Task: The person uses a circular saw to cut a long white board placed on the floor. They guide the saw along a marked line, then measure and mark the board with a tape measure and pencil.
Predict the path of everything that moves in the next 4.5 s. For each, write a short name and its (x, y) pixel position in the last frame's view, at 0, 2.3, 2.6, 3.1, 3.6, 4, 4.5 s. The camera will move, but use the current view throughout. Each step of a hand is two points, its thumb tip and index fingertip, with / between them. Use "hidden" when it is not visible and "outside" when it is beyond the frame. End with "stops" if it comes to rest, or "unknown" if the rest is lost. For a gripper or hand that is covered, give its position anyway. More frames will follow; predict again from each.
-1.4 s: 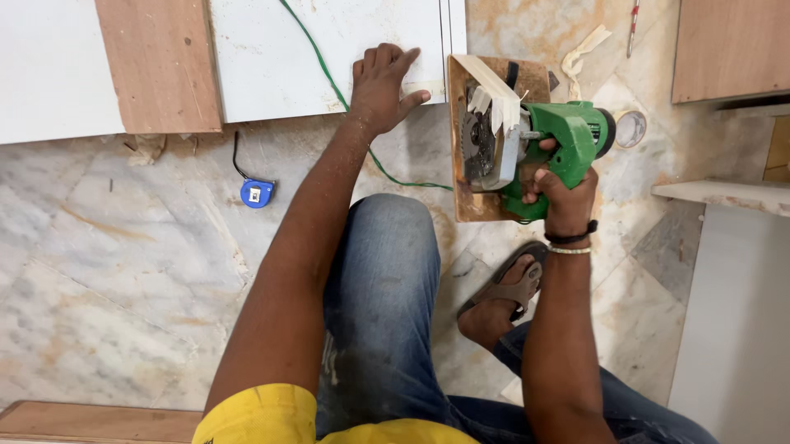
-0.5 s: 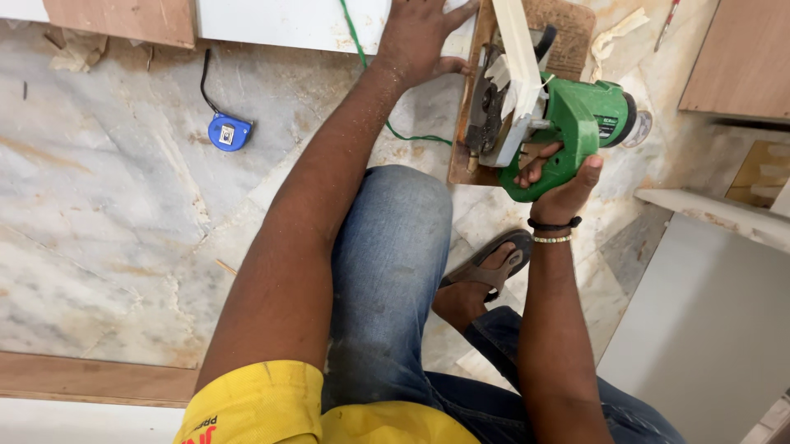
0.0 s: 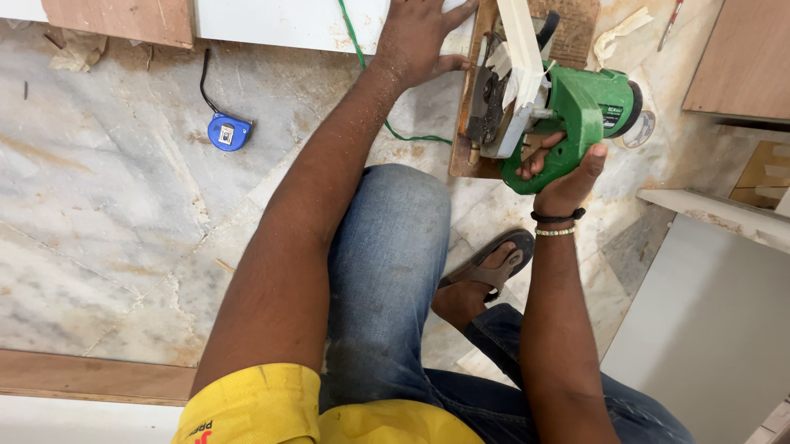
green circular saw with wooden base: (546, 95) (545, 79) (548, 72) (555, 59) (560, 44) (559, 38) (565, 15)
green twisted power cord: (362, 59) (362, 59) (362, 59) (362, 59) (362, 59) (353, 118) (409, 119)
right hand: (610, 152)/(551, 144) (621, 127)/(558, 122) (622, 116)/(558, 114) (627, 101)/(562, 100) (636, 81)/(569, 82) (640, 69)/(572, 72) (645, 48)/(574, 54)

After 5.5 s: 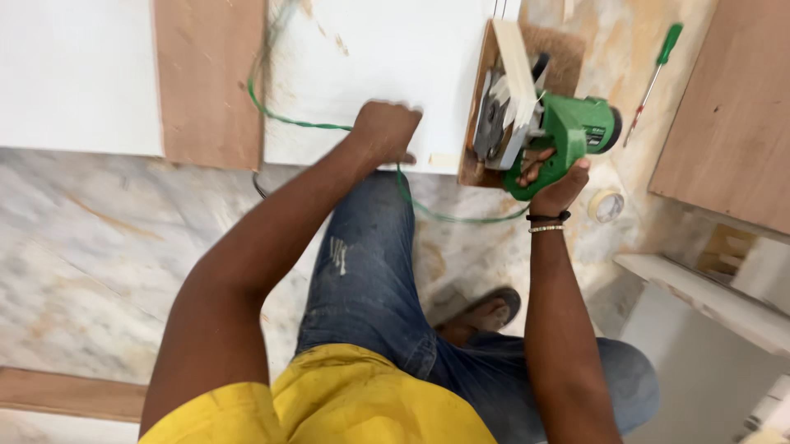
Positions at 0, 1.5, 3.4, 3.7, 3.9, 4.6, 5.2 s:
green circular saw with wooden base: (533, 117) (557, 61) outside outside outside outside outside
green twisted power cord: (346, 127) (300, 90) stops
left hand: (414, 168)/(410, 125) (469, 107)/(481, 21) (485, 25)/outside (487, 12)/outside unknown
right hand: (593, 165)/(545, 161) (626, 92)/(568, 96) outside outside outside outside outside

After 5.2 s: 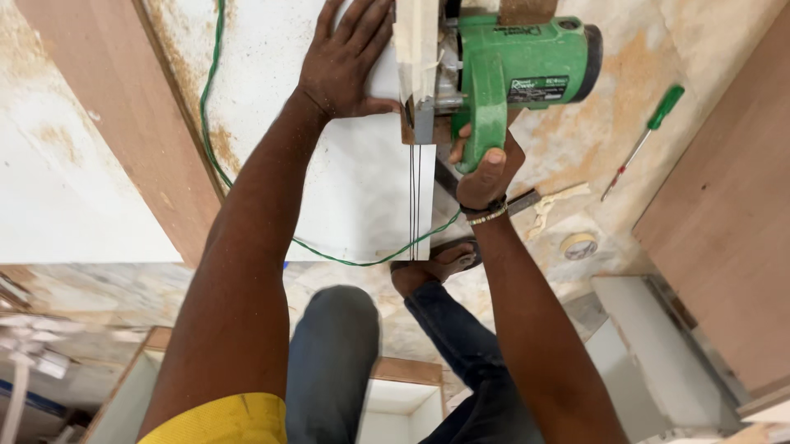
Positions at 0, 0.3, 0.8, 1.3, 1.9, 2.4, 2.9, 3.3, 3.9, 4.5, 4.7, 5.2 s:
green circular saw with wooden base: (484, 68) (461, 109) (476, 40) (474, 28) outside outside outside outside outside outside outside outside
left hand: (403, 116)/(386, 17) (399, 170)/(389, 87) (387, 94)/outside (389, 92)/outside (389, 68)/outside (381, 31)/outside (377, 7)/outside outside outside outside outside outside
right hand: (501, 156)/(465, 134) (493, 203)/(460, 182) (542, 154)/(492, 126) (544, 139)/(493, 114) (542, 99)/(492, 83) (549, 54)/(495, 38) (554, 12)/(497, 7) outside outside outside outside outside

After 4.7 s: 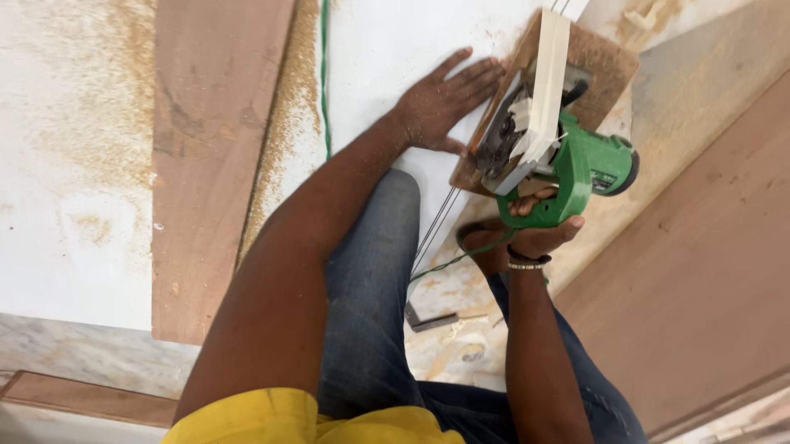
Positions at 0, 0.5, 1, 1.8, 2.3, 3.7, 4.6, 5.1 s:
green circular saw with wooden base: (552, 127) (560, 113) (575, 96) (564, 96) (592, 81) outside outside outside
left hand: (466, 167)/(497, 78) (460, 146)/(509, 60) (468, 124)/(522, 35) (501, 107)/(525, 29) (499, 110)/(526, 32) (523, 35)/outside outside outside
right hand: (589, 229)/(544, 197) (603, 216)/(554, 185) (625, 199)/(569, 167) (559, 197)/(524, 174) (613, 190)/(569, 155) (707, 108)/(630, 88) outside outside

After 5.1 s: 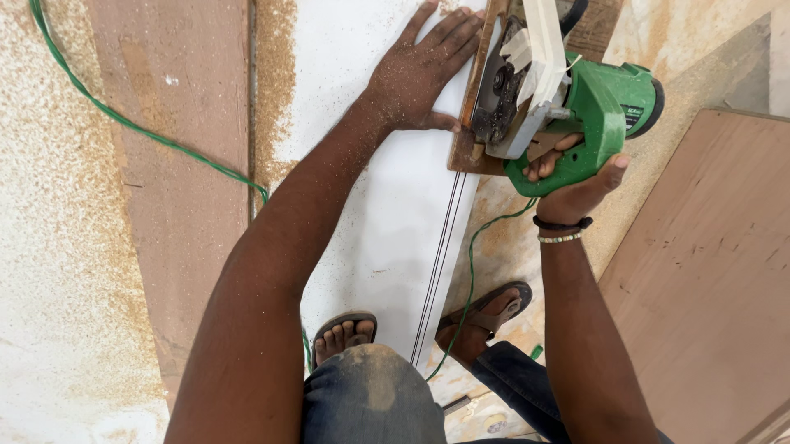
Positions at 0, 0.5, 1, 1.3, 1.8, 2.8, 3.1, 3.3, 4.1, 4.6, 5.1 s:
green circular saw with wooden base: (553, 86) (561, 55) (571, 41) (584, 29) (576, 2) outside outside outside outside outside outside
left hand: (450, 134)/(481, 33) (459, 116)/(486, 4) (467, 97)/outside (478, 91)/outside (467, 72)/outside (475, 8)/outside outside outside outside outside outside
right hand: (635, 164)/(564, 151) (643, 138)/(573, 126) (589, 123)/(554, 116) (630, 127)/(567, 114) (669, 100)/(588, 87) outside outside outside outside outside outside

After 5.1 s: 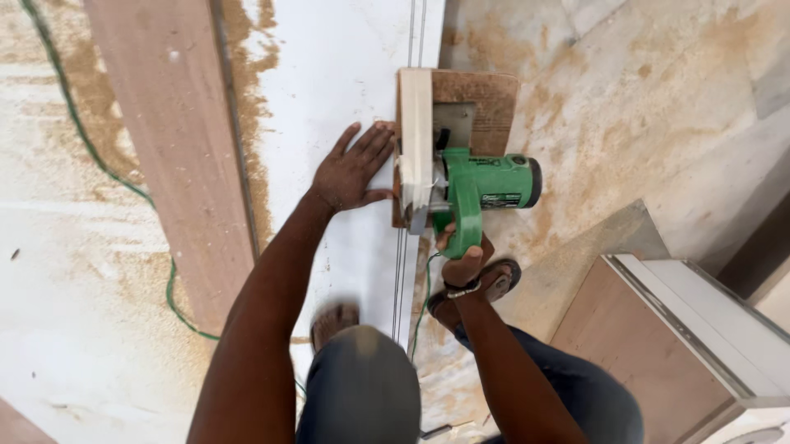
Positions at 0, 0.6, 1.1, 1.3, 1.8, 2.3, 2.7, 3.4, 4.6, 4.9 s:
green circular saw with wooden base: (457, 163) (449, 164) (458, 144) (454, 134) (448, 108) (457, 78) (460, 36) outside outside outside
left hand: (392, 197)/(390, 136) (387, 198)/(391, 139) (387, 181)/(392, 119) (389, 175)/(392, 111) (385, 155)/(394, 81) (390, 134)/(398, 51) (392, 96)/outside (396, 53)/outside outside outside
right hand: (481, 249)/(450, 223) (476, 247)/(448, 221) (476, 233)/(448, 209) (480, 228)/(451, 202) (500, 197)/(460, 174) (514, 167)/(472, 148) (533, 116)/(482, 102) (551, 60)/(494, 54) outside outside

